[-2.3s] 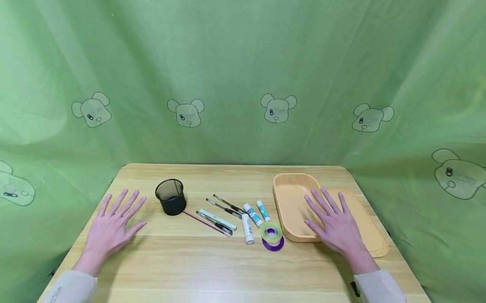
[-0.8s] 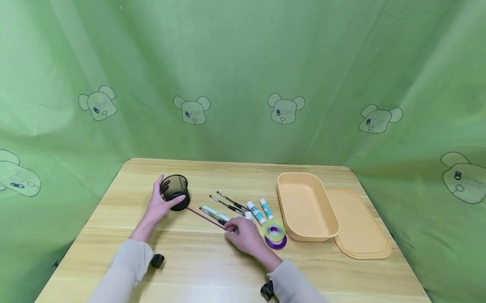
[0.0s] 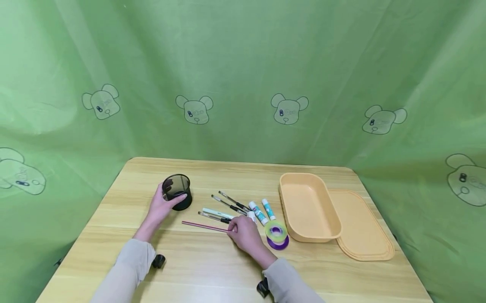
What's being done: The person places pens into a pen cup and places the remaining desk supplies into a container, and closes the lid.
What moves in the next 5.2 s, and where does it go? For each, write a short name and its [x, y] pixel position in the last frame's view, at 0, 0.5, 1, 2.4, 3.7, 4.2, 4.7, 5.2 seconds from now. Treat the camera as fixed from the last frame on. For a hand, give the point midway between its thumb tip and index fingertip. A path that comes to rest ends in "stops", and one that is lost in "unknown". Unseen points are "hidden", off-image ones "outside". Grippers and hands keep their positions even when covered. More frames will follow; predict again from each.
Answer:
red pencil: [207, 226] [207, 227] [214, 221] [221, 183] [205, 185] [197, 188] [190, 191] [191, 191]
right hand: [239, 231] [241, 230] [245, 223] [254, 181] [232, 178] [218, 180] [211, 184] [230, 188]

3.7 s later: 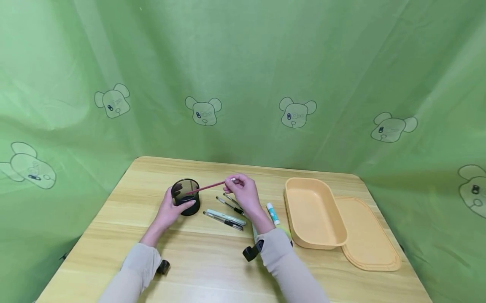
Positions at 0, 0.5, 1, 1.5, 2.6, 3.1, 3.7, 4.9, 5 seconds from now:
red pencil: [210, 186] [202, 188] [194, 192] [197, 189] stops
black-capped gel pen: [223, 221] [223, 221] [223, 221] [223, 221] [223, 222] [224, 222] [224, 224] [227, 205] [226, 205]
right hand: [238, 180] [224, 182] [216, 186] [236, 190] [246, 225] [246, 227] [247, 223] [252, 197] [252, 197]

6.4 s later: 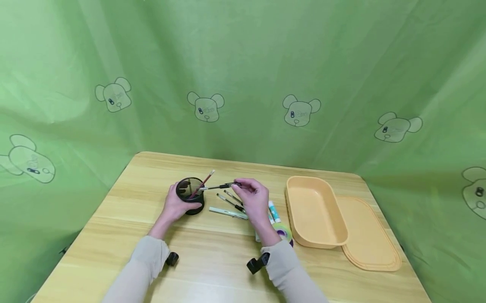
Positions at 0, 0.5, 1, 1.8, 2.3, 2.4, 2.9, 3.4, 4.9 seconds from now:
black-capped gel pen: [221, 186] [205, 192] [192, 197] [195, 193] stops
pale mint pen: [229, 213] [229, 213] [229, 213] [229, 213] [228, 213] [229, 212] [230, 214] [229, 208] [234, 194]
right hand: [246, 182] [226, 186] [216, 190] [240, 202] [247, 210] [246, 212] [246, 215] [245, 208] [253, 192]

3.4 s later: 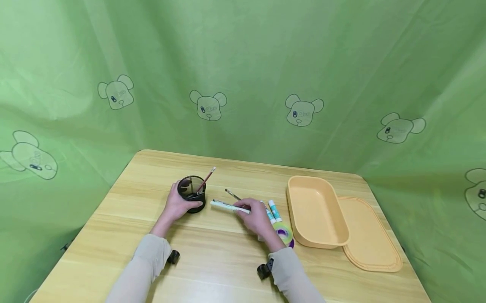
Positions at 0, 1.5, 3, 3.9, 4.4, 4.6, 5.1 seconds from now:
pale mint pen: [231, 207] [237, 193] [234, 192] [223, 191] [212, 191] [208, 192] [206, 193]
right hand: [247, 207] [255, 191] [254, 190] [240, 188] [228, 188] [225, 189] [219, 191]

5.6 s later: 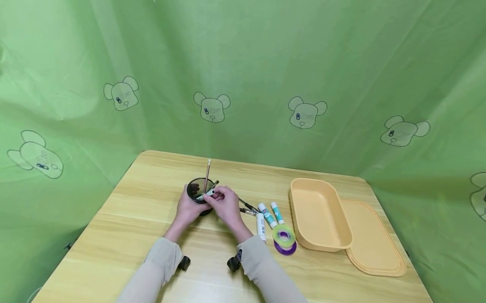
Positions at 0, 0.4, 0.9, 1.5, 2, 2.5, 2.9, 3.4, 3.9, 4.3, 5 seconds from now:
black-capped gel pen: [245, 210] [245, 210] [245, 210] [236, 209] [240, 205] [247, 193] [250, 188] [249, 190] [253, 188] stops
right hand: [219, 194] [221, 195] [247, 201] [247, 211] [251, 206] [255, 191] [255, 190] [255, 191] [259, 189] stops

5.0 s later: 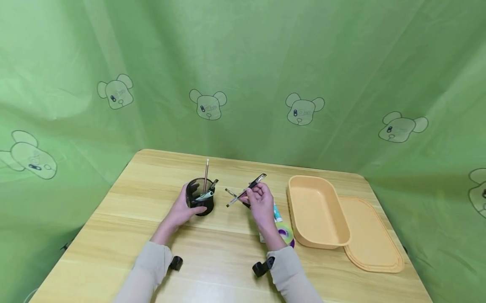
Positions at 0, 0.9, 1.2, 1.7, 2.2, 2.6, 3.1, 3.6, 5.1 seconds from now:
black-capped gel pen: [247, 190] [245, 188] [245, 187] [242, 186] [228, 189] [224, 192] stops
left hand: [214, 194] [219, 194] [222, 196] stops
right hand: [260, 187] [259, 185] [258, 185] [254, 184] [240, 189] [235, 193] [230, 197] [231, 196] [252, 198]

